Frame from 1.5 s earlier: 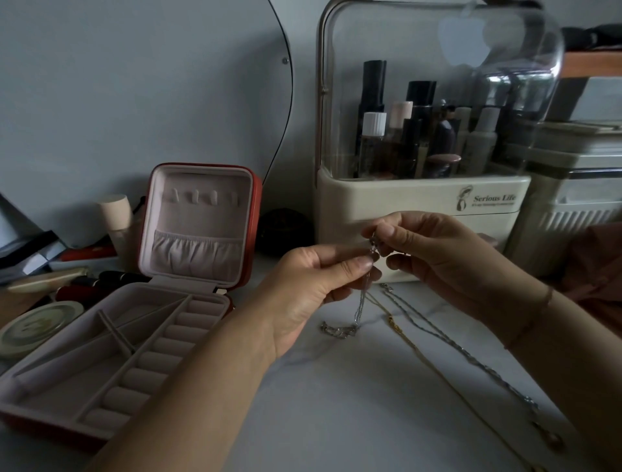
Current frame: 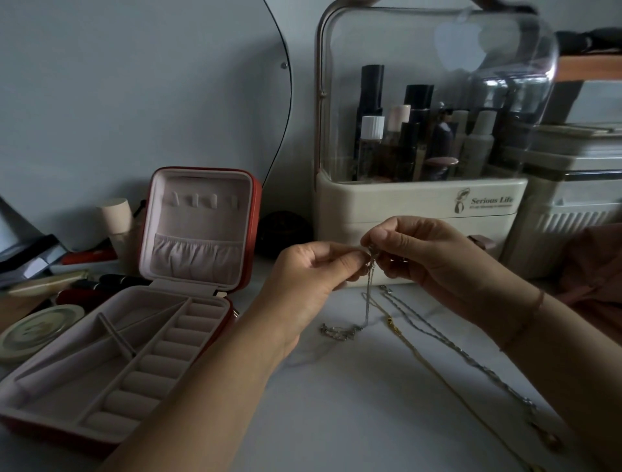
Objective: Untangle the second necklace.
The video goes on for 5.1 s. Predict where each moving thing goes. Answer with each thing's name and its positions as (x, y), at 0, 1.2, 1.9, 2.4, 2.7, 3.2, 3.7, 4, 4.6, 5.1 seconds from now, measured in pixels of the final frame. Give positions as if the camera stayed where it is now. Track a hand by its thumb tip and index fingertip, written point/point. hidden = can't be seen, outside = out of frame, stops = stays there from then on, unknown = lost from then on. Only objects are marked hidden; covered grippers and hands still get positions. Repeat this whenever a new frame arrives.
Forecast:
thin silver necklace: (368, 292) (354, 286) (380, 277) (371, 289) (368, 287) (368, 284) (350, 278) (356, 273) (359, 268) (350, 242)
left hand: (367, 253)/(372, 252) (344, 243)/(348, 254) (338, 244)/(329, 243) (380, 270)/(383, 264) (372, 262)/(378, 262) (365, 271)/(378, 278) (339, 260)/(342, 260) (343, 261)/(351, 260) (348, 259)/(353, 253) (296, 246)/(300, 248)
right hand: (378, 237)/(362, 246) (377, 243)/(373, 242) (387, 223)/(383, 235) (375, 238)/(370, 244) (377, 231)/(376, 238) (385, 222)/(381, 231) (395, 214)/(390, 221) (399, 210)/(393, 218) (394, 206)/(400, 222) (403, 201)/(411, 217)

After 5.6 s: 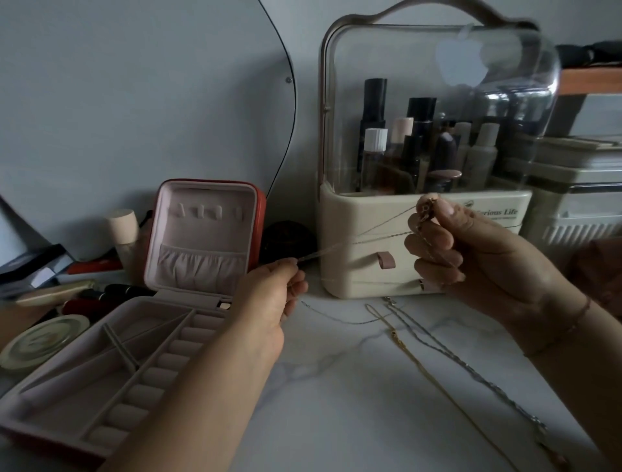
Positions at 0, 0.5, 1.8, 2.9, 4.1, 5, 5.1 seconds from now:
thin silver necklace: (358, 241) (376, 266) (359, 309) (322, 332) (369, 277) (354, 281) (348, 282)
left hand: (296, 262)/(300, 259) (292, 270)/(302, 263) (346, 255)/(350, 262) (277, 207)/(294, 222) (358, 284)/(350, 281) (341, 255)/(347, 264) (336, 250)/(344, 263)
right hand: (434, 205)/(430, 218) (462, 197)/(448, 207) (370, 271)/(380, 267) (376, 320)/(370, 316) (418, 207)/(418, 226) (386, 250)/(383, 265) (377, 272)/(372, 283)

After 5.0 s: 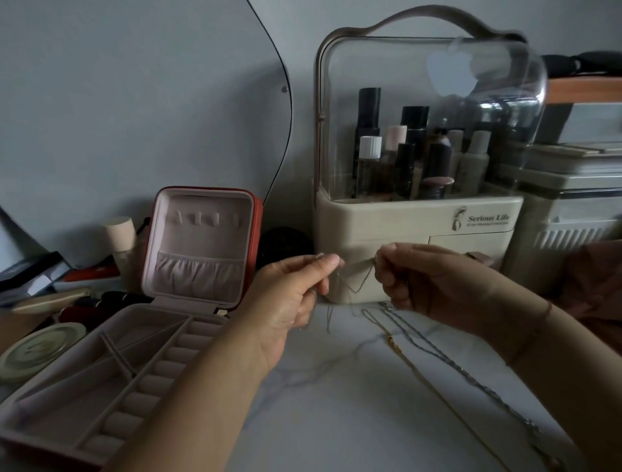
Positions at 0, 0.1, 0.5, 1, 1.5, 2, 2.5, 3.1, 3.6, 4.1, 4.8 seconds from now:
thin silver necklace: (350, 287) (344, 288) (340, 296) (351, 302) (361, 297) (355, 335) (329, 342) (324, 316) (337, 291) (353, 269) (362, 300)
left hand: (336, 261)/(343, 270) (332, 256)/(340, 269) (340, 260)/(344, 272) (353, 265)/(353, 271) (348, 269)/(345, 288) (325, 242)/(335, 255) (303, 224)/(318, 237) (300, 226)/(313, 236) (313, 259)/(319, 270) (313, 276)/(304, 280) (324, 293)/(314, 301)
right hand: (381, 256)/(378, 271) (372, 277)/(368, 288) (354, 298)/(339, 287) (354, 285)/(346, 287) (359, 274)/(355, 276) (354, 286)/(353, 290) (335, 339)/(327, 328) (327, 310)/(330, 314) (365, 253)/(372, 262) (424, 210)/(432, 225) (410, 221)/(407, 233)

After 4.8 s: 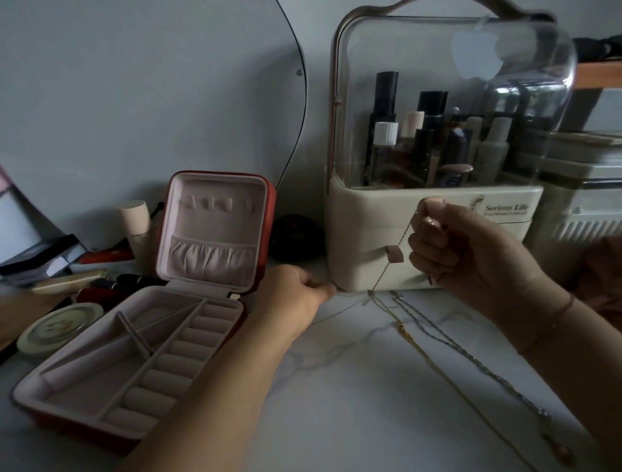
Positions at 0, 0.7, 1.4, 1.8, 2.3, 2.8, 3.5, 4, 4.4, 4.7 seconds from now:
thin silver necklace: (375, 287) (392, 283) (372, 276) (366, 279) (369, 278) (368, 283) (381, 270) (359, 300) (358, 308) (374, 280)
left hand: (336, 280)/(326, 287) (400, 300)/(395, 301) (376, 252)/(381, 254) (366, 253)/(371, 250) (368, 251)/(371, 255) (362, 257)/(372, 257) (355, 248)/(364, 262) (327, 219)/(332, 233) (327, 221)/(335, 235) (325, 257)/(324, 274)
right hand: (428, 208)/(425, 220) (428, 212)/(422, 225) (386, 250)/(381, 249) (378, 259)/(370, 257) (378, 256)/(376, 259) (370, 262)/(367, 267) (416, 219)/(415, 225) (381, 260)/(374, 260) (369, 280)/(356, 267) (446, 201)/(411, 194)

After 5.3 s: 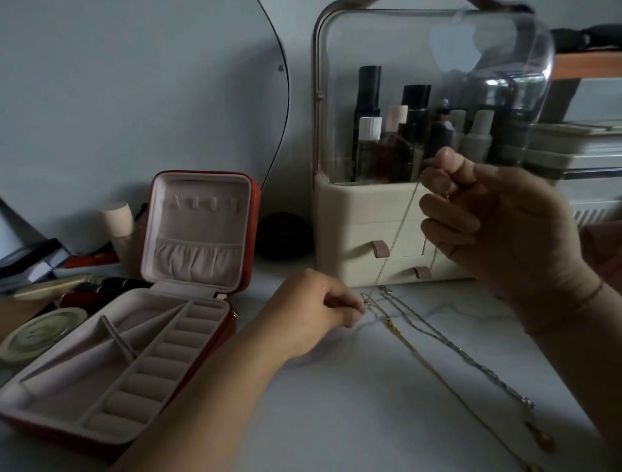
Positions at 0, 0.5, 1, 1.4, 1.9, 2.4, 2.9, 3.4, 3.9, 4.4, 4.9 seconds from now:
thin silver necklace: (379, 277) (350, 286) (346, 283) (354, 288) (368, 270) (346, 290) (337, 309) (339, 310) (395, 276) (384, 278) (347, 283)
left hand: (362, 311)/(367, 306) (350, 245)/(357, 252) (336, 239)/(343, 254) (354, 255)/(352, 261) (335, 240)/(346, 256) (324, 220)/(343, 234) (316, 210)/(340, 223) (316, 222)/(330, 237) (316, 285)/(315, 296) (390, 303)/(390, 297) (341, 253)/(358, 242)
right hand: (466, 175)/(435, 162) (356, 287)/(347, 276) (354, 266)/(350, 272) (367, 255)/(363, 255) (378, 229)/(387, 247) (353, 264)/(354, 263) (331, 290)/(347, 284) (346, 263)/(339, 262) (444, 179)/(415, 166) (447, 180)/(409, 163) (364, 273)/(352, 264)

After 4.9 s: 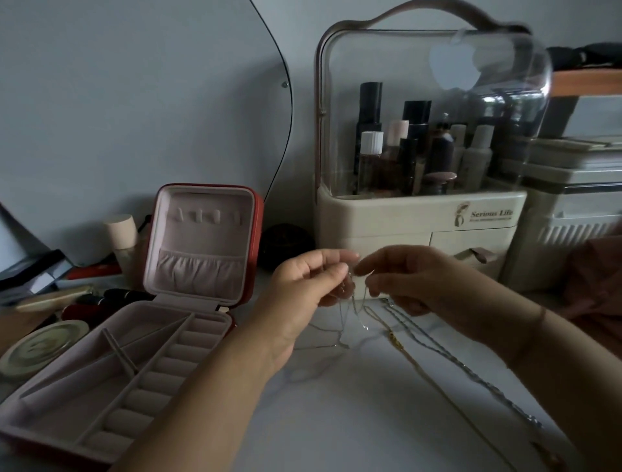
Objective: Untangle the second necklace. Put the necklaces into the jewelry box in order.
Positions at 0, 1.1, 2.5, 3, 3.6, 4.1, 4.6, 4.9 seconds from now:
thin silver necklace: (349, 297) (359, 270) (352, 281) (355, 308) (383, 377) (385, 396) (363, 391) (363, 391)
left hand: (344, 266)/(361, 255) (328, 264)/(332, 270) (314, 261)/(310, 292) (359, 274)/(369, 281) (314, 251)/(320, 257) (306, 266)/(311, 270) (315, 275)/(319, 274) (315, 275)/(320, 275)
right hand: (366, 287)/(354, 277) (390, 231)/(379, 249) (401, 215)/(376, 223) (375, 245)/(349, 233) (454, 371)/(435, 348) outside outside outside/(411, 431)

